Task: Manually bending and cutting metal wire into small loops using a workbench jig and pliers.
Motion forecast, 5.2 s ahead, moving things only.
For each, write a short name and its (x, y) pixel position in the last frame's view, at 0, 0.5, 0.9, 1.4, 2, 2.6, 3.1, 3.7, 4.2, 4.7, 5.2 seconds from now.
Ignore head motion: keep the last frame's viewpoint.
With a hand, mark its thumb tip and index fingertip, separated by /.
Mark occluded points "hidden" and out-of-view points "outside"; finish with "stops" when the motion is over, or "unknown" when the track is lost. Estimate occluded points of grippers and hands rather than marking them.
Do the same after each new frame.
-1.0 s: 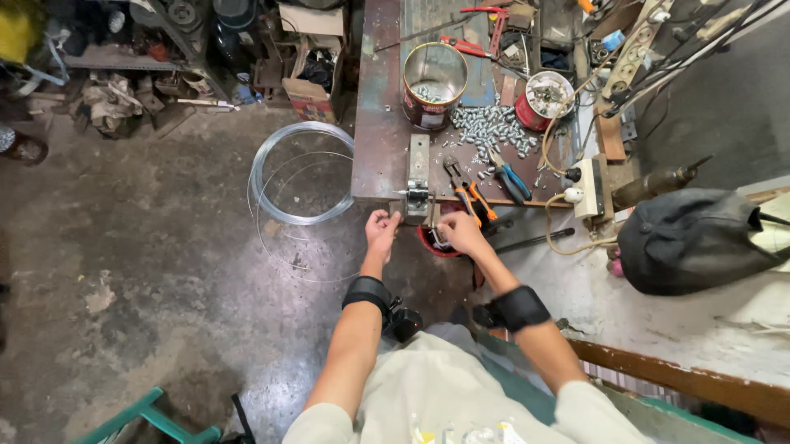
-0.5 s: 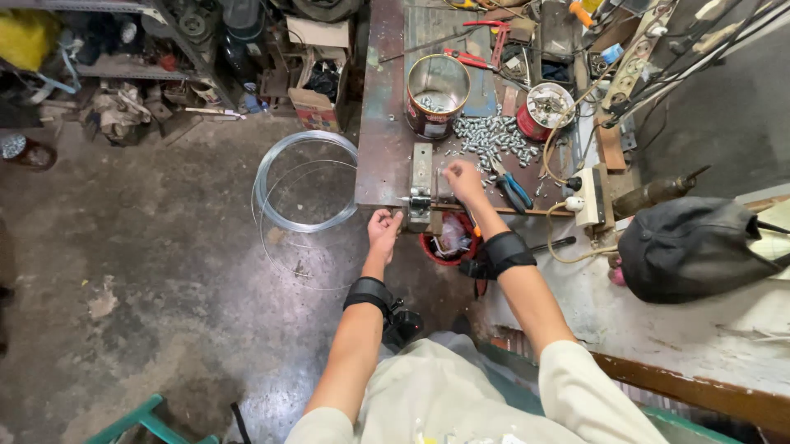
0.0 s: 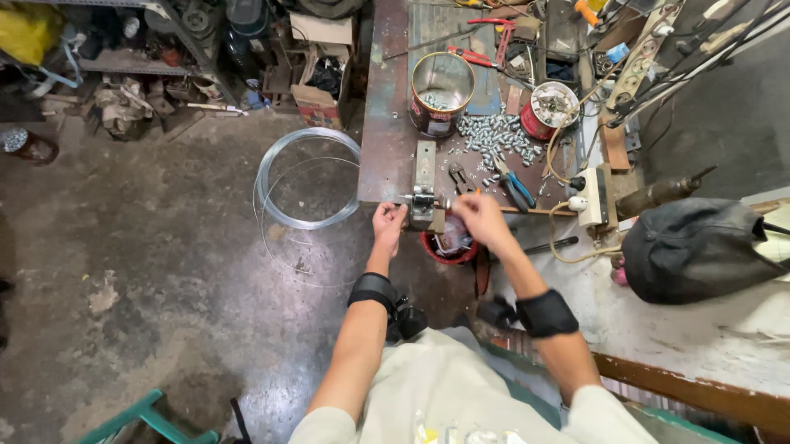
metal crank handle: (444, 205) (437, 220) (437, 222) (445, 211) (444, 186) (439, 190) (441, 187) (447, 203) stops
left hand: (405, 207)/(395, 208) (402, 203)/(393, 204) (404, 209)/(396, 211) (405, 209)/(396, 211) (405, 206)/(396, 206) (405, 204)/(395, 206) (403, 204)/(400, 208) (418, 194)/(419, 193) stops
right hand: (455, 207)/(455, 206) (440, 218)/(444, 221) (441, 221)/(446, 221) (453, 216)/(452, 213) (452, 166)/(452, 166) (442, 174)/(443, 179) (450, 162)/(447, 167) (453, 198)/(452, 196) (483, 177)/(465, 191) (486, 173)/(461, 180) (475, 178)/(463, 182)

